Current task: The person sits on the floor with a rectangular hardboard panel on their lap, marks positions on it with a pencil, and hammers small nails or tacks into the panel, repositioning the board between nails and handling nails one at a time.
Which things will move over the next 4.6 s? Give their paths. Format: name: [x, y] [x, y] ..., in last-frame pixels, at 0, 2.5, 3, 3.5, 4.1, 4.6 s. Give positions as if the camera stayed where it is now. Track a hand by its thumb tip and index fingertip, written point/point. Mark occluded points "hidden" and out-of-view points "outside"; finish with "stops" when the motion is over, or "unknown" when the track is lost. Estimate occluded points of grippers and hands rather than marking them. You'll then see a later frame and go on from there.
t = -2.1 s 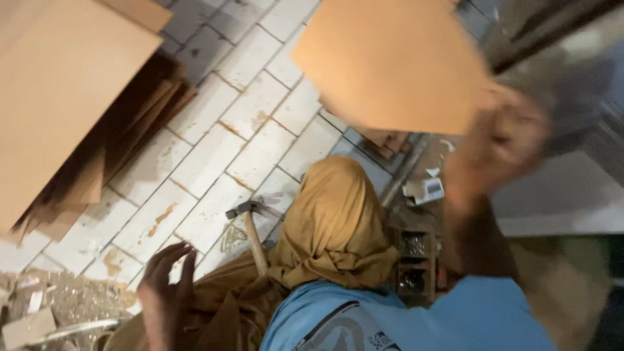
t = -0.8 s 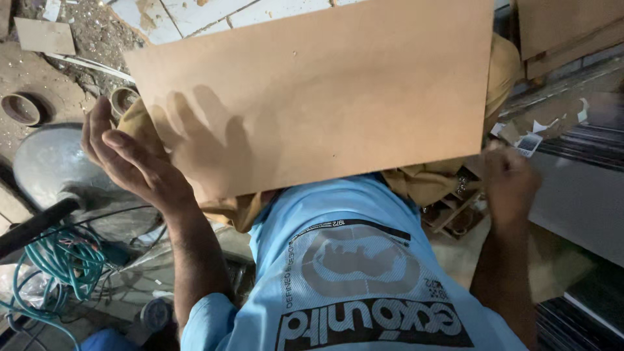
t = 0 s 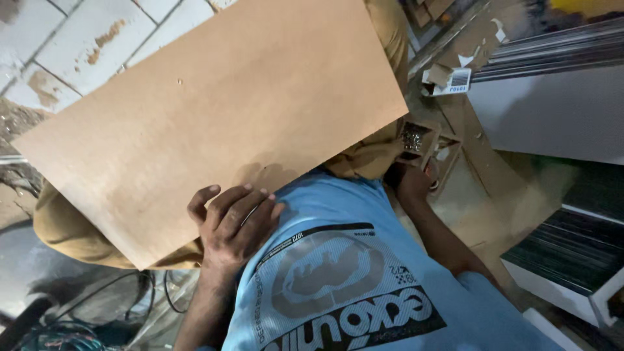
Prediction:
brown hardboard panel: [224, 122] [188, 164] stops
left hand: [279, 204]/[271, 201] [316, 103]/[315, 93] [310, 87]/[308, 76] [289, 115]/[286, 111] [279, 94]/[277, 92] [281, 96]/[278, 96]

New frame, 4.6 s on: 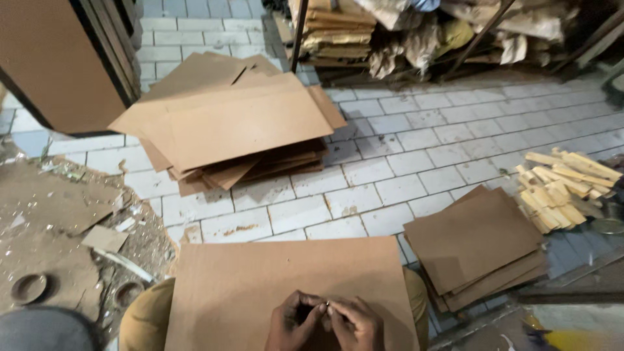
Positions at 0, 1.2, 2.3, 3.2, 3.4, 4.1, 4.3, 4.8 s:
brown hardboard panel: [288, 300] [288, 300] [288, 300] [288, 300] [288, 300] [287, 293] [287, 290] [273, 287]
small metal fastener: [326, 304] [330, 314] [331, 313] outside outside stops
left hand: [321, 307]/[319, 306] [324, 319]/[325, 312] [326, 322]/[327, 315] outside outside outside outside outside
right hand: [335, 308]/[333, 301] [337, 319]/[338, 312] [337, 320]/[339, 313] outside/[332, 348] outside outside/[316, 350] outside/[320, 350] outside/[325, 346]

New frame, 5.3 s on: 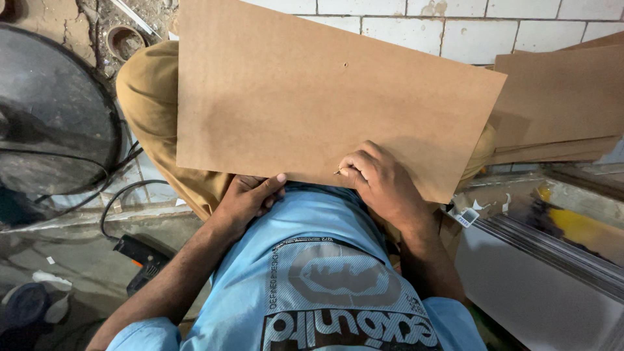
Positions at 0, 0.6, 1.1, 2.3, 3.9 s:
brown hardboard panel: [330, 105] [322, 121] outside outside [355, 1]
small metal fastener: [337, 173] hidden hidden [256, 15] hidden
left hand: [283, 177]/[279, 197] [267, 165]/[271, 179] [344, 140]/[352, 115] [251, 13]/[267, 41] [301, 81]/[292, 74]
right hand: [345, 169]/[347, 168] [329, 190]/[340, 169] [451, 45]/[436, 62] [394, 130]/[397, 131] [490, 193]/[481, 187]

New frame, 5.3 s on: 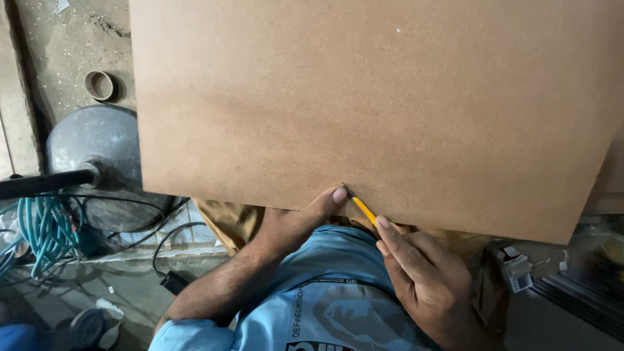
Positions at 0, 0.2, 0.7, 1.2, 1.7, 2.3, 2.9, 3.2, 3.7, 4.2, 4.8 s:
brown hardboard panel: [371, 98] [372, 110] [370, 131] [350, 126] [317, 118] [341, 45] [344, 75] [334, 47] stops
claw hammer with wooden handle: [354, 148] [354, 148] [354, 148] [354, 148] [354, 148] [354, 148] [354, 148] [357, 142] [363, 76] [354, 74] [340, 89]
yellow pencil-like screwdriver: [366, 210] [366, 211] [365, 221] [360, 220] [347, 217] [470, 97] [462, 91] stops
small metal fastener: [343, 184] [344, 188] [341, 202] [336, 200] [329, 191] [333, 135] [335, 96] [336, 80] hidden hidden hidden
left hand: [339, 194]/[335, 178] [336, 202]/[332, 182] [331, 211]/[330, 192] [328, 211]/[324, 186] [328, 201]/[321, 184] [332, 65]/[332, 65] [341, 93]/[341, 99] [329, 80]/[335, 81] [316, 81]/[298, 36] [301, 88]/[295, 45] [309, 82]/[293, 36]
right hand: [380, 247]/[384, 217] [378, 248]/[380, 217] [380, 255]/[381, 224] [372, 244]/[370, 219] [348, 250]/[336, 226] [459, 93]/[455, 108] [368, 149]/[381, 146] [341, 133]/[364, 134] [347, 77]/[360, 96] [342, 70]/[355, 84] [331, 83]/[345, 98]

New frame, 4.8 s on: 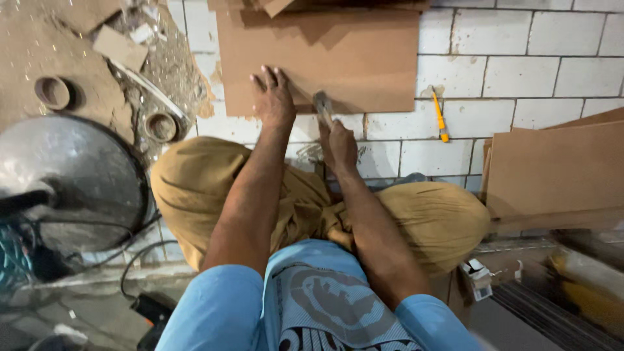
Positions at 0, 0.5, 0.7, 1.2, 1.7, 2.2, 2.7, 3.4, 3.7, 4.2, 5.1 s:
brown hardboard panel: [318, 60] [318, 60] [318, 60] [358, 71] [344, 147] outside outside stops
brown hardboard panel: [558, 171] [558, 171] [558, 171] [558, 171] [558, 171] [558, 171] [558, 171] [546, 183] [588, 186] [550, 149] [350, 198]
claw hammer with wooden handle: [326, 117] [327, 120] [331, 134] [328, 176] [328, 176] [328, 176] [328, 176] [328, 176] [328, 176] [328, 176] hidden
left hand: [291, 95]/[275, 49] [292, 104]/[274, 50] [300, 105]/[246, 53] [312, 98]/[304, 96] [272, 172]/[277, 157] [232, 86]/[207, 58] [236, 89]/[230, 78] [212, 86]/[205, 75] [228, 94]/[224, 86] [270, 106]/[264, 72] [194, 182]/[179, 157]
right hand: [315, 105]/[328, 118] [310, 104]/[323, 120] [316, 107]/[314, 139] [355, 130]/[372, 120] [414, 163]/[456, 128] [479, 72]/[499, 63] [330, 91]/[333, 91] [461, 195]/[477, 188] [506, 214]/[527, 205] outside/[623, 327] [432, 283]/[432, 289]

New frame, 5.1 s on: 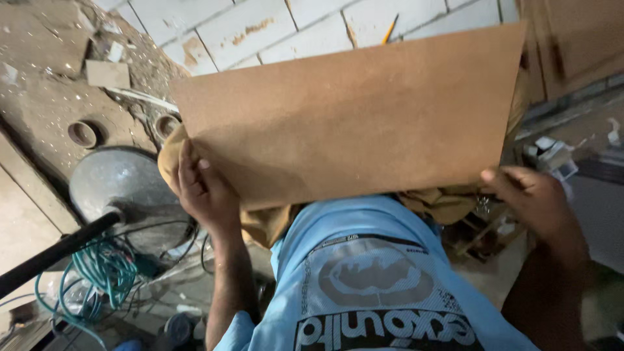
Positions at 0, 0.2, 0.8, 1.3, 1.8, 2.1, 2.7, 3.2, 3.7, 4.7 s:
brown hardboard panel: [351, 119] [356, 125] [350, 135] stops
small metal fastener: hidden hidden hidden hidden [397, 193] [414, 205] [390, 204] [374, 174] [404, 168] [414, 202]
left hand: [202, 160]/[179, 143] [217, 175]/[209, 164] [191, 194]/[188, 185] [252, 176]/[256, 172] [381, 204]/[396, 195] [399, 220]/[408, 202] [382, 206]/[384, 200] [368, 181]/[368, 174] [391, 178]/[395, 170] [403, 209]/[404, 201]
right hand: [490, 179]/[495, 186] [503, 190]/[496, 207] [440, 224]/[444, 221] [452, 220]/[453, 219] [450, 222]/[450, 226] [462, 215]/[460, 209] [483, 192]/[481, 194] [463, 190]/[466, 190] [523, 195]/[531, 190] [412, 210]/[425, 199]

